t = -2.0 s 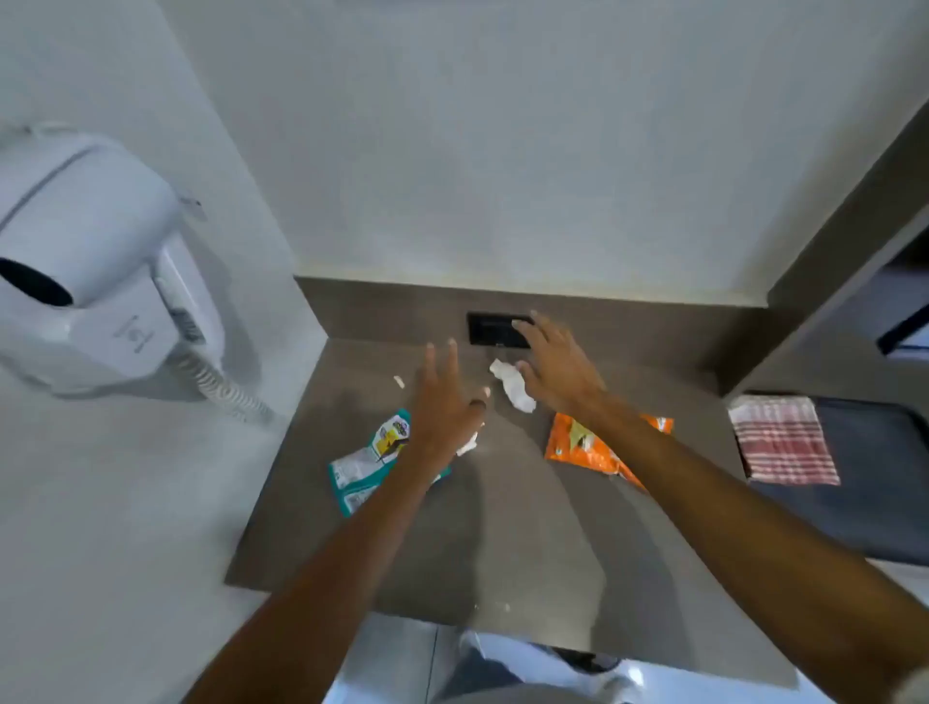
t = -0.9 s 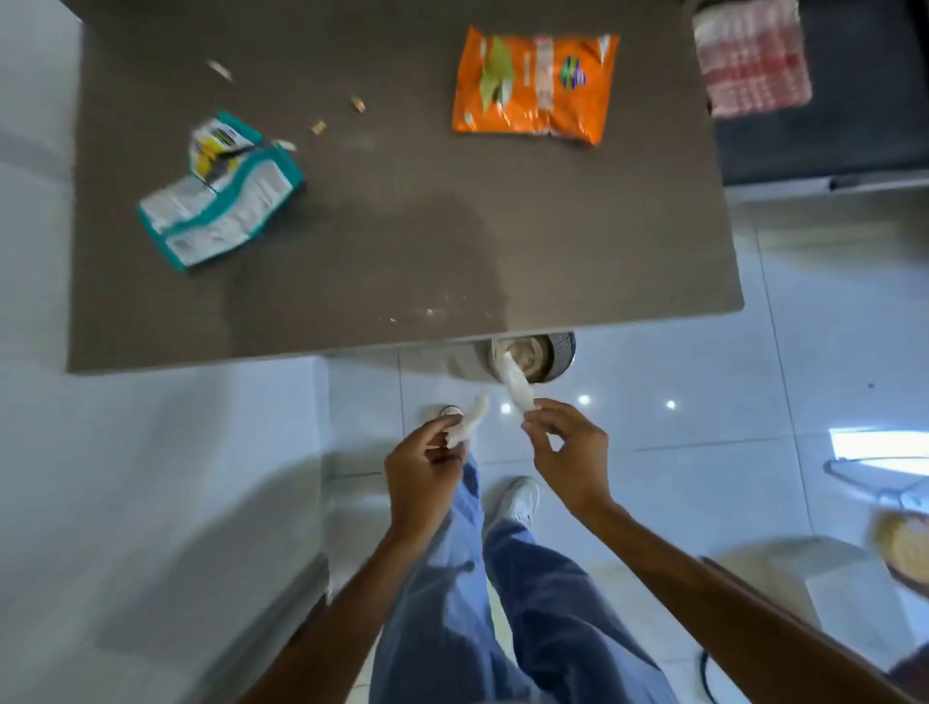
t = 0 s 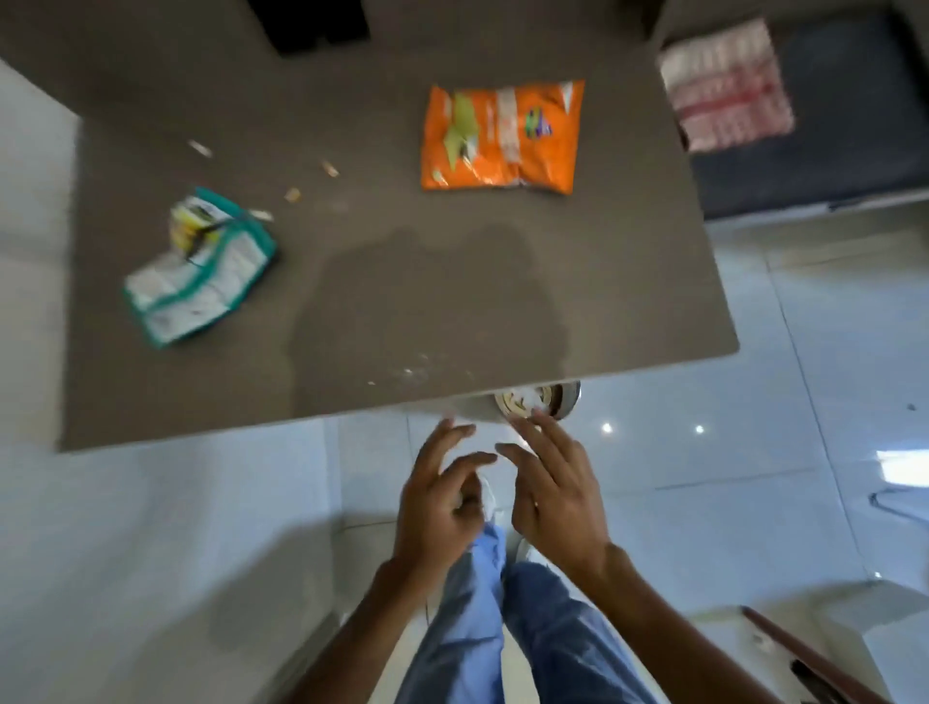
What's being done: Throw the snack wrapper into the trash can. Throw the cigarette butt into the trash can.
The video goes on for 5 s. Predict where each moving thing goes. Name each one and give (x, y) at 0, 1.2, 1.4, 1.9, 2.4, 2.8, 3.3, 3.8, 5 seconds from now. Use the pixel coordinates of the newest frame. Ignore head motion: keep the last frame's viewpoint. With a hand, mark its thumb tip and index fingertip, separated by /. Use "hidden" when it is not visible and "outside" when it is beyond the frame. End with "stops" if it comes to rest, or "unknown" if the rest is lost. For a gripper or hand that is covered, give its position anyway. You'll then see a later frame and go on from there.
teal snack wrapper: (200, 270) (537, 475) (550, 417) (538, 398) (537, 417) stops
orange snack wrapper: (502, 138) (543, 448) (555, 389) (538, 382) (562, 401) stops
thin white cigarette butt: (200, 148) (200, 148) (200, 148) (200, 148) (200, 148) (200, 148) (200, 148) (228, 148) hidden
white cigarette butt: (261, 215) (261, 215) (261, 215) (261, 215) (261, 215) (261, 215) (302, 190) (317, 172) hidden
left hand: (470, 468)/(488, 449) (569, 494)/(541, 465) (552, 429)/(543, 402) (551, 405)/(528, 383) (549, 434)/(528, 400) (397, 357)/(356, 313) (280, 200)/(296, 195) (206, 151)/(218, 150) (514, 378)/(522, 380)
right hand: (527, 460)/(500, 444) (561, 488)/(549, 458) (556, 420)/(555, 381) (545, 417)/(558, 375) (568, 435)/(573, 394) (457, 344)/(443, 294) (356, 208)/(341, 205) (352, 206)/(346, 192) (535, 387)/(538, 390)

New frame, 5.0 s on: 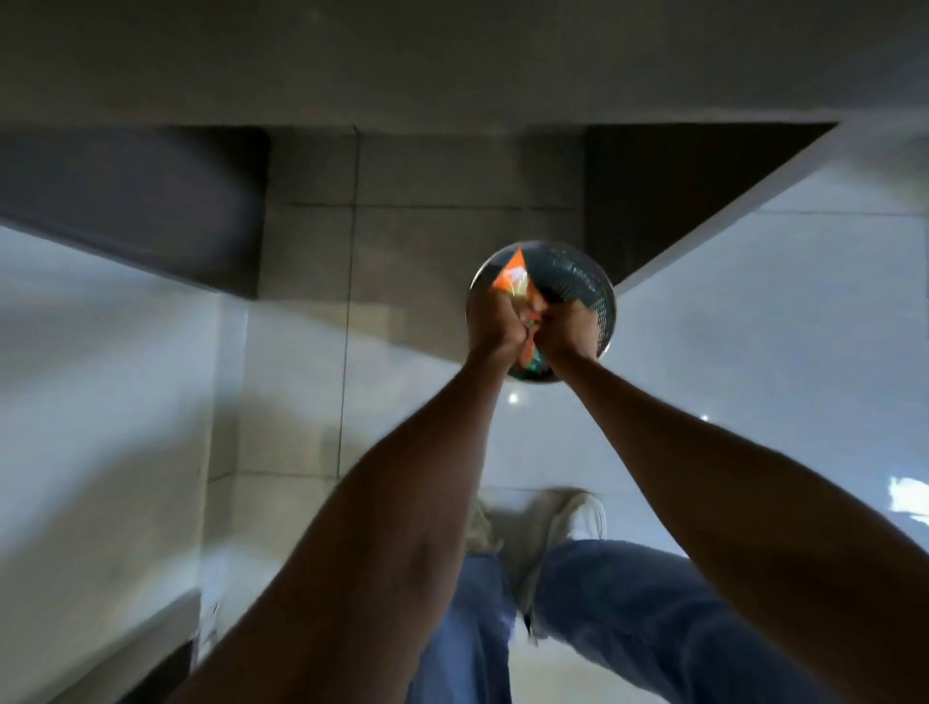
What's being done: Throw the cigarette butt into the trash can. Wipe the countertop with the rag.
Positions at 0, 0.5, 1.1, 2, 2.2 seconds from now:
left hand: (502, 293)/(514, 300) (553, 468)/(497, 352) unknown
right hand: (534, 316)/(538, 322) (595, 451)/(607, 343) unknown

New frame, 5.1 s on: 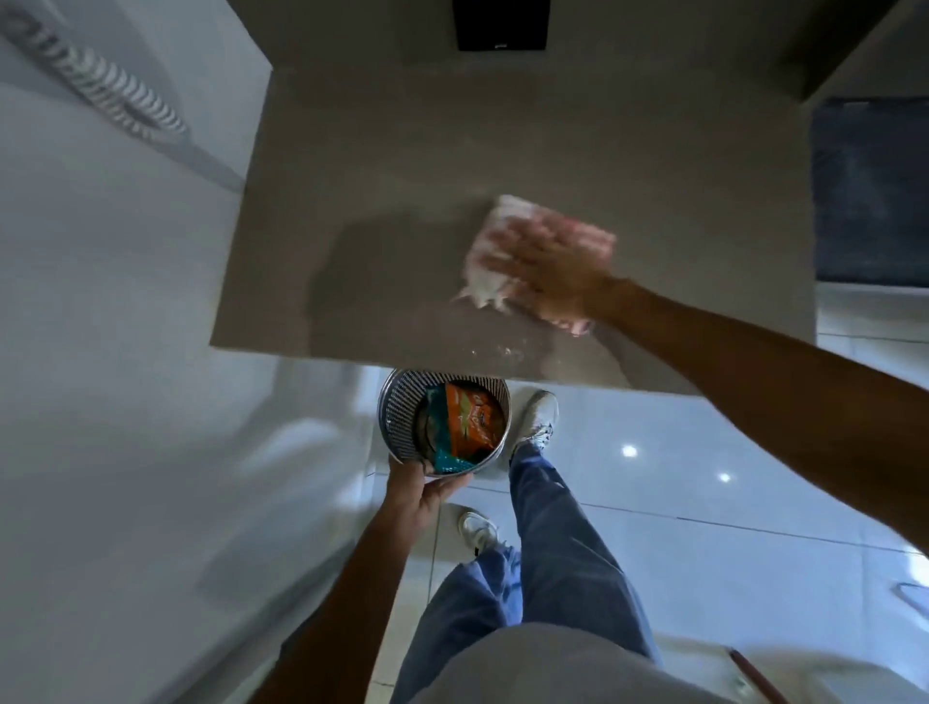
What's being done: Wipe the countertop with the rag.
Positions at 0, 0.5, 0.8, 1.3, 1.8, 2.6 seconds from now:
red and white checked rag: (534, 261) (475, 325) (461, 417) (719, 315) (740, 317) (740, 317)
round metal trash can: (444, 421) (457, 429) (461, 465) (534, 464) (606, 450) (621, 413)
left hand: (443, 448)/(439, 434) (449, 473)/(447, 450) (453, 516)/(445, 479) (545, 537)/(521, 503) (602, 496)/(578, 469) (614, 456)/(605, 427)
right hand: (505, 293)/(485, 262) (425, 376)/(427, 322) (449, 456)/(412, 426) (871, 322)/(755, 306) (643, 474)/(646, 474) (670, 448)/(660, 421)

